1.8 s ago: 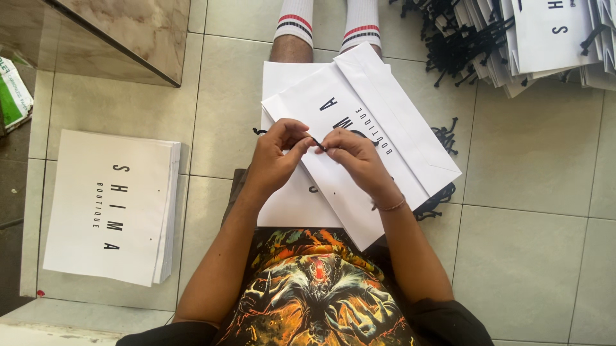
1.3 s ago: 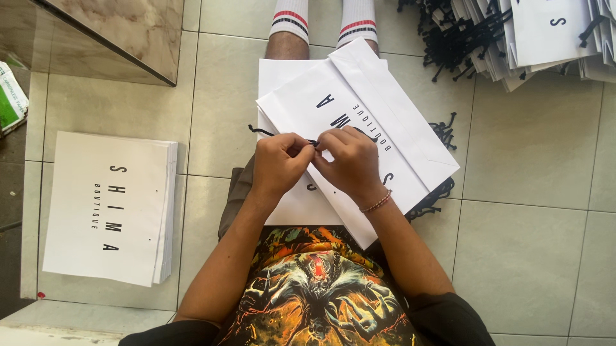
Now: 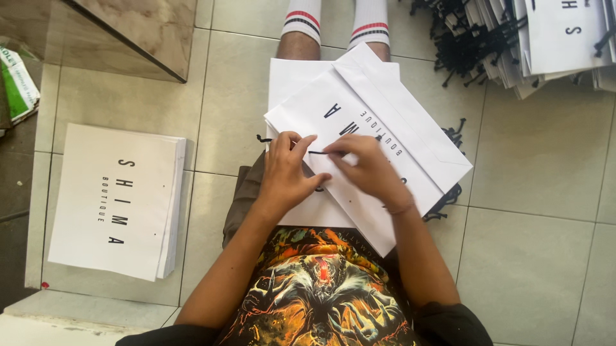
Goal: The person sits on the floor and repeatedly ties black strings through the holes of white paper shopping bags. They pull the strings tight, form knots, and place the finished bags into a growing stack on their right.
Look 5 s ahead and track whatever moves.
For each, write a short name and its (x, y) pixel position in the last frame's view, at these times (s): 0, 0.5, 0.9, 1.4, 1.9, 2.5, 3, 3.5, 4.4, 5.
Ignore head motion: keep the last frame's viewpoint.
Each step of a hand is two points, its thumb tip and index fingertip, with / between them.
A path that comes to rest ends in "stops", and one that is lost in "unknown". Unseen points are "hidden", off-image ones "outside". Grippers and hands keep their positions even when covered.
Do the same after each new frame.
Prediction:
white SHIMA paper bag: (368, 139) (354, 139) (363, 136) (366, 135) (364, 134) (367, 131) (365, 133) (369, 132) stops
black handle string: (322, 153) (352, 126) (348, 131) (353, 132) (353, 128) (352, 134) (348, 132) (345, 126) (327, 159) (332, 166)
left hand: (327, 175)/(313, 140) (298, 138)/(287, 116) (336, 162)/(337, 155) (328, 169)/(320, 149) (316, 185)/(311, 175) (320, 179)/(320, 170) (324, 179)/(321, 181) (315, 186)/(317, 186) (335, 180)/(333, 172) (334, 187)/(339, 181)
right hand: (330, 156)/(323, 153) (414, 136)/(413, 128) (343, 163)/(341, 156) (335, 169)/(334, 165) (330, 177)/(330, 176) (328, 185)/(327, 181) (333, 182)/(329, 178) (336, 184)/(329, 168) (334, 179)/(326, 166) (344, 183)/(339, 178)

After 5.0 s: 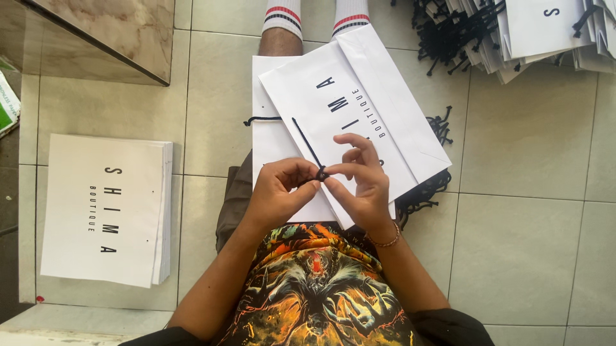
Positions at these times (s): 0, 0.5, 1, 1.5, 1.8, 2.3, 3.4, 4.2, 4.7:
white SHIMA paper bag: (354, 123) (352, 122) (354, 123) (345, 125) (348, 119) (341, 112) (455, 60) hidden hidden
white SHIMA paper bag: (271, 140) (271, 140) (271, 140) (271, 140) (271, 140) (271, 140) (271, 140) (328, 137) (327, 136)
black handle string: (316, 161) (316, 164) (307, 165) (297, 178) (314, 196) (309, 199) (354, 144) hidden hidden
left hand: (320, 182)/(324, 175) (325, 181)/(327, 173) (288, 138)/(283, 125) (268, 132)/(269, 143) (275, 133)/(271, 137) (306, 165)/(305, 165) (307, 158)/(315, 149) (276, 150)/(268, 131) (267, 144)/(271, 125)
right hand: (328, 176)/(324, 172) (337, 172)/(330, 174) (334, 178)/(327, 161) (333, 185)/(320, 176) (334, 173)/(326, 168) (321, 186)/(322, 186) (461, 153)/(529, 130) (387, 120)/(392, 118) (439, 107)/(442, 99)

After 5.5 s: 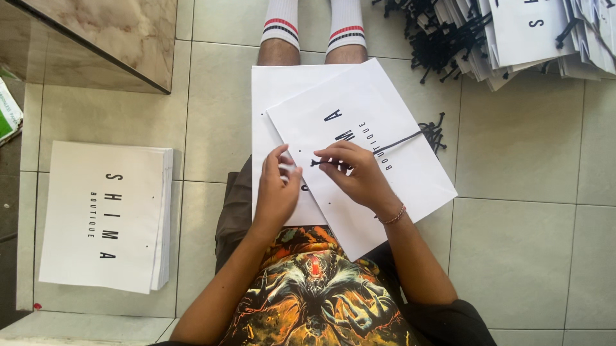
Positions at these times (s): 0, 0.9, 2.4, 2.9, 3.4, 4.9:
black handle string: (375, 151) (370, 149) (365, 149) (300, 147) (311, 157) (318, 156)
left hand: (299, 169)/(287, 148) (305, 164)/(295, 156) (298, 153)/(295, 155) (268, 147)/(273, 143) (301, 161)/(300, 145) (319, 161)/(319, 158)
right hand: (321, 164)/(314, 154) (309, 161)/(306, 158) (309, 154)/(305, 147) (310, 153)/(305, 146) (318, 157)/(312, 150) (327, 154)/(323, 155)

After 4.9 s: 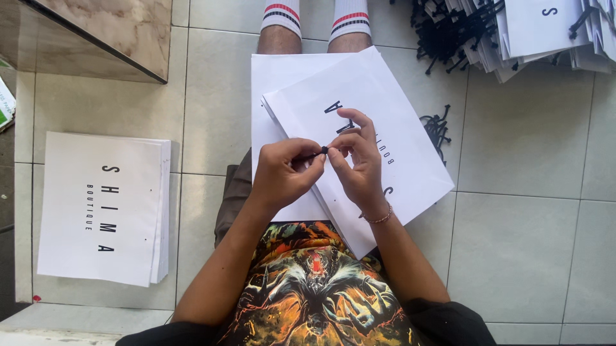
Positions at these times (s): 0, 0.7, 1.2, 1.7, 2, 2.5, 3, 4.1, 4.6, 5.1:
white SHIMA paper bag: (360, 149) (353, 148) (358, 138) (358, 136) (357, 134) stops
black handle string: (322, 151) (387, 140) (330, 140) (337, 135) (339, 138) (345, 137) (340, 137) (334, 133) (307, 154) (315, 165)
left hand: (324, 156)/(323, 153) (307, 156)/(281, 121) (313, 149)/(329, 145) (325, 164)/(319, 144) (320, 176)/(315, 162) (310, 175)/(303, 169) (316, 175)/(314, 165) (316, 181)/(313, 182) (306, 176)/(320, 168) (327, 177)/(325, 171)
right hand: (332, 148)/(328, 150) (478, 153)/(473, 149) (330, 170)/(329, 160) (327, 170)/(325, 161) (327, 176)/(323, 172) (323, 177)/(324, 177) (322, 184)/(322, 181) (323, 184)/(318, 164) (327, 178)/(322, 166) (324, 178)/(318, 168)

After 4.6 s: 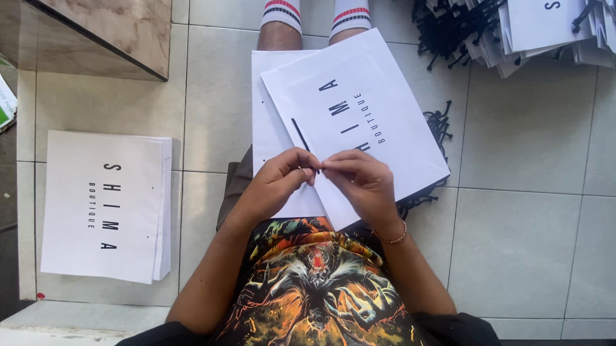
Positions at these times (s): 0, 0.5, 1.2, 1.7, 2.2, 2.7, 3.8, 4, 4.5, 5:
white SHIMA paper bag: (355, 127) (355, 126) (356, 126) (355, 125) (354, 125) (344, 147) (366, 141) (366, 141) (362, 141) (361, 141)
black handle string: (308, 149) (316, 160) (323, 163) (317, 159) (305, 141) (256, 99) (260, 120) stops
black handle string: hidden hidden hidden hidden hidden hidden (386, 153) (384, 153) (376, 143) (371, 137)
left hand: (307, 171)/(321, 164) (328, 172)/(326, 166) (328, 175)/(334, 169) (331, 174)/(336, 165) (311, 159)/(301, 148) (273, 129)/(272, 140) (298, 150)/(296, 128) (299, 146)/(301, 130) (308, 152)/(304, 143) (298, 135)/(286, 132)
right hand: (328, 173)/(323, 161) (325, 173)/(319, 163) (340, 170)/(334, 169) (343, 170)/(339, 169) (428, 103)/(422, 94) (411, 107)/(410, 87) (324, 153)/(324, 134) (311, 146)/(312, 140) (309, 158)/(306, 149) (305, 132)/(305, 133)

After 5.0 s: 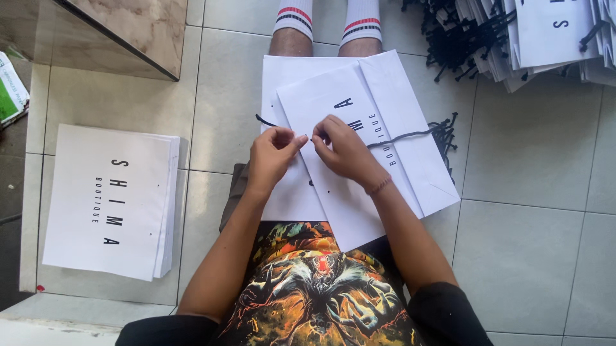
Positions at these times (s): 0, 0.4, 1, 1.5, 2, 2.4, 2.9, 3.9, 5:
white SHIMA paper bag: (367, 148) (368, 148) (368, 148) (368, 145) (369, 145) (368, 148) (365, 148) (365, 149) (358, 138)
black handle string: (377, 144) (381, 142) (376, 143) (376, 143) (376, 142) (336, 143) (320, 140) (326, 139) (399, 121)
left hand: (305, 139)/(293, 135) (302, 141)/(295, 127) (307, 139)/(307, 132) (305, 139)/(302, 142) (305, 146)/(303, 145) (292, 134)/(299, 131) (309, 136)/(306, 128) (325, 147)/(326, 140) (308, 138)/(288, 115)
right hand: (312, 136)/(312, 137) (310, 130)/(311, 131) (314, 138)/(311, 134) (313, 139)/(310, 135) (315, 139)/(310, 134) (310, 146)/(307, 117) (329, 149)/(316, 142) (332, 139)/(327, 139) (492, 141)/(505, 122)

